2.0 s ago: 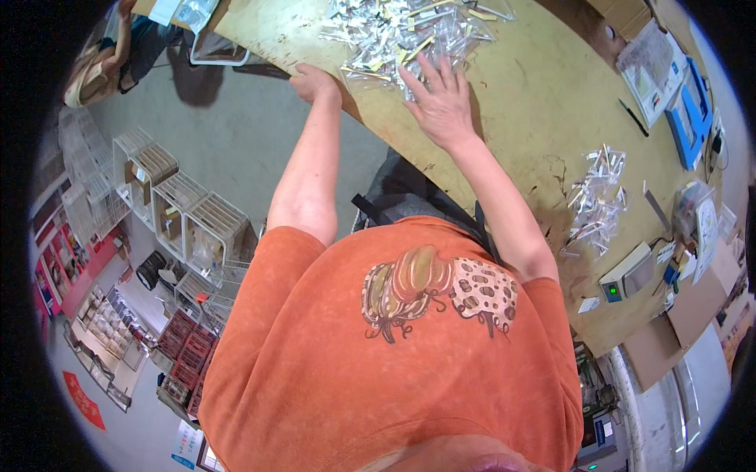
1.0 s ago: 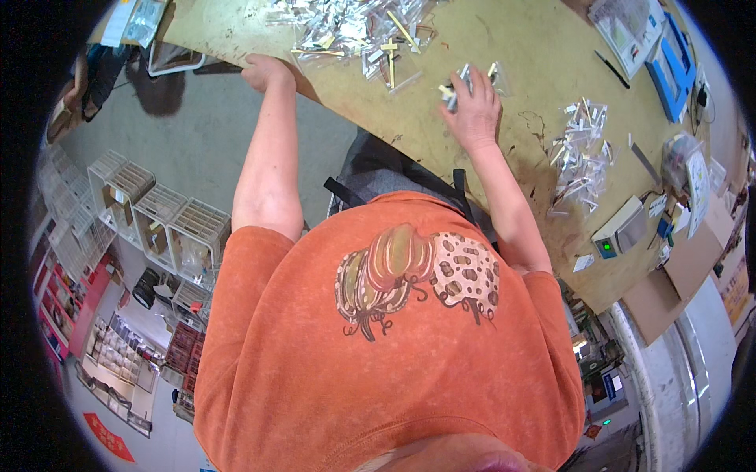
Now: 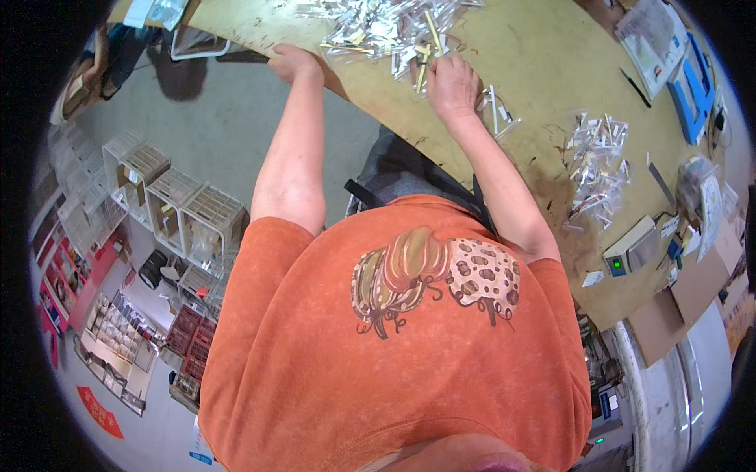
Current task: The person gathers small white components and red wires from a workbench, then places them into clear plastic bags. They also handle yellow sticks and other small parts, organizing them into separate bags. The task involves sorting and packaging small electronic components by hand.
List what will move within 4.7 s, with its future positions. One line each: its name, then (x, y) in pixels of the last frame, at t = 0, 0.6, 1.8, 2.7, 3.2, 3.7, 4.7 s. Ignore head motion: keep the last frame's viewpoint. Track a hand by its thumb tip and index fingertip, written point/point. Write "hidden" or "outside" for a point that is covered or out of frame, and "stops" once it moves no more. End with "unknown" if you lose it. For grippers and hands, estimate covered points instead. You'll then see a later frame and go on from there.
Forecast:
bunch of clear bags of small parts: (425, 71) (487, 117) (500, 96) (587, 132) hidden hidden hidden
bunch of clear bags of small parts: hidden hidden (458, 91) (458, 91) (506, 110) hidden hidden
bunch of clear bags of small parts: hidden hidden hidden hidden hidden (441, 11) (477, 93)
right hand: (429, 72)/(434, 69) (488, 124)/(497, 119) (479, 151)/(474, 123) (578, 129)/(597, 126) (505, 130)/(501, 108) (441, 38)/(445, 4) (490, 96)/(492, 87)

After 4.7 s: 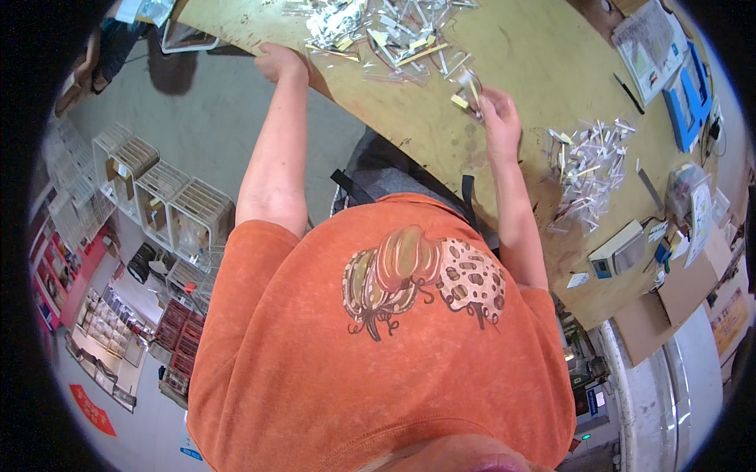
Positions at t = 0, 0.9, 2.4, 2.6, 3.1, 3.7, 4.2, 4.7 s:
bunch of clear bags of small parts: (467, 94) (513, 104) hidden hidden hidden hidden hidden hidden
clear bag of white parts and yellow stick: hidden (406, 61) (373, 74) (418, 89) hidden hidden hidden hidden
clear bag of white parts: hidden hidden hidden hidden (396, 58) (396, 58) (482, 129) hidden
right hand: (479, 99)/(483, 89) (522, 115)/(527, 105) (387, 91)/(388, 88) (422, 114)/(426, 114) (425, 71)/(431, 39) (455, 128)/(460, 100) (476, 140)/(471, 116) (427, 19)/outside

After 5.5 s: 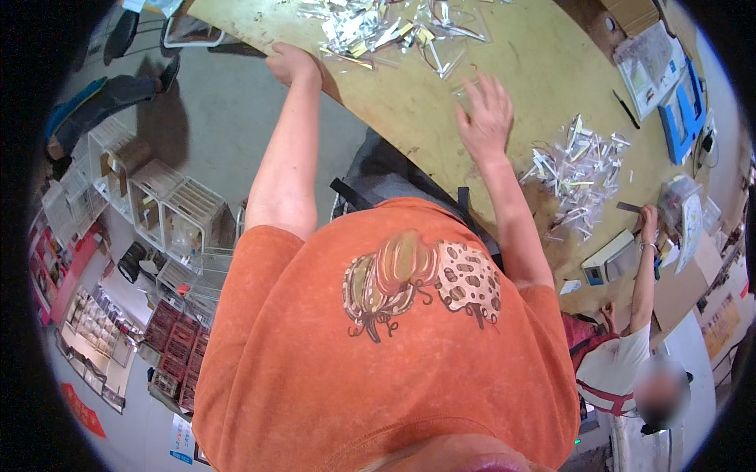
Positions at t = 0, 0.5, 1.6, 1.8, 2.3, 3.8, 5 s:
clear bag of small parts: (468, 91) (514, 141) hidden hidden hidden hidden hidden
bunch of clear bags of small parts: (449, 41) (449, 41) (536, 144) (538, 144) hidden hidden hidden
clear bag of white parts and yellow stick: hidden hidden (401, 55) (401, 55) (472, 28) hidden hidden
clear bag of white parts and yellow stick: hidden hidden hidden hidden hidden (404, 80) (512, 143)
left hand: (276, 45)/(281, 56) (278, 45)/(284, 55) (277, 49)/(284, 58) (279, 44)/(285, 55) (278, 47)/(285, 58) (286, 46)/(293, 55) (248, 26)/(268, 28)
right hand: (457, 105)/(465, 78) (502, 167)/(512, 145) (518, 162)/(531, 143) (426, 102)/(424, 73) (469, 32)/(482, 4) (407, 114)/(402, 82) (471, 101)/(503, 94)

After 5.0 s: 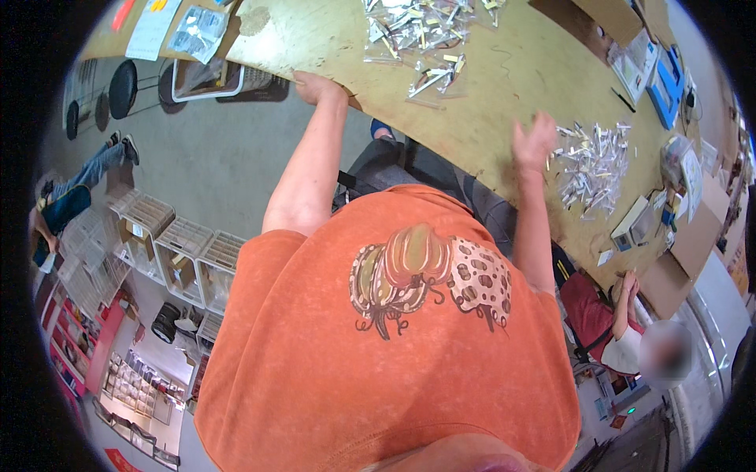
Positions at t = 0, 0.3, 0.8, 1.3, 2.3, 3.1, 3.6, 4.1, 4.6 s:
bunch of clear bags of small parts: (437, 78) (438, 81) (496, 114) hidden hidden hidden hidden hidden hidden
bunch of clear bags of small parts: (491, 9) (491, 9) (491, 9) (491, 9) (550, 105) hidden hidden hidden hidden
bunch of clear bags of small parts: hidden hidden hidden hidden hidden (445, 53) (509, 73) (576, 105) hidden
bunch of clear bags of small parts: hidden hidden hidden hidden hidden hidden hidden (434, 49) (467, 92)
right hand: (511, 123)/(535, 112) (442, 88)/(460, 85) (496, 120)/(498, 115) (535, 90)/(556, 77) (543, 110)/(541, 111) (451, 50)/(457, 52) (516, 88)/(514, 81) (439, 58)/(462, 52) (466, 95)/(469, 86)

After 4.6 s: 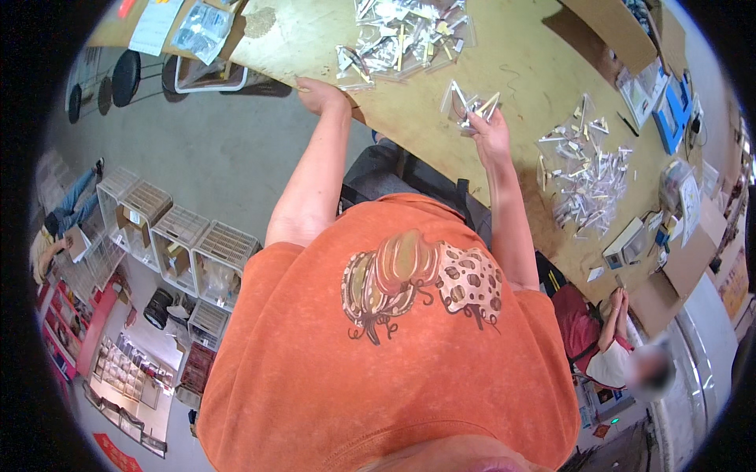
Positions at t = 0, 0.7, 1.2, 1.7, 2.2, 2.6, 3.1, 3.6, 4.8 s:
bunch of clear bags of small parts: hidden (441, 39) (471, 107) (481, 106) (528, 129) hidden hidden hidden hidden
clear bags of white parts and yellow sticks: hidden hidden hidden (449, 113) (449, 113) (449, 113) (454, 91) (509, 135) hidden
bunch of clear bags of small parts: hidden hidden hidden hidden hidden hidden (397, 52) (397, 52) (474, 87)
right hand: (470, 112)/(473, 102) (439, 51)/(447, 26) (461, 138)/(479, 115) (484, 110)/(489, 112) (540, 134)/(539, 126) (475, 94)/(481, 87) (460, 82)/(465, 81) (513, 136)/(516, 133) (487, 91)/(484, 83)

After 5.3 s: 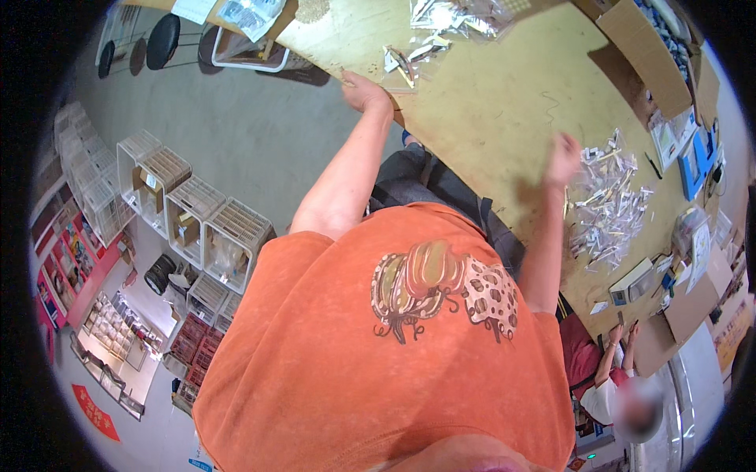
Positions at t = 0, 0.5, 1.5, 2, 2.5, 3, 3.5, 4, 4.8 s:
clear bag of white parts and yellow stick: hidden hidden hidden (467, 24) (496, 77) hidden hidden hidden hidden
bunch of clear bags of small parts: hidden hidden hidden hidden hidden (479, 72) (528, 120) (563, 136) (561, 144)
bunch of clear bags of small parts: (446, 17) (446, 17) (446, 17) (446, 17) (446, 17) (446, 17) (446, 17) (446, 17) (436, 59)
right hand: (553, 138)/(560, 136) (417, 72)/(442, 57) (541, 119)/(563, 119) (467, 28)/(488, 26) (511, 90)/(512, 88) (494, 74)/(506, 71) (542, 127)/(543, 121) (541, 146)/(555, 133) (428, 102)/(433, 68)

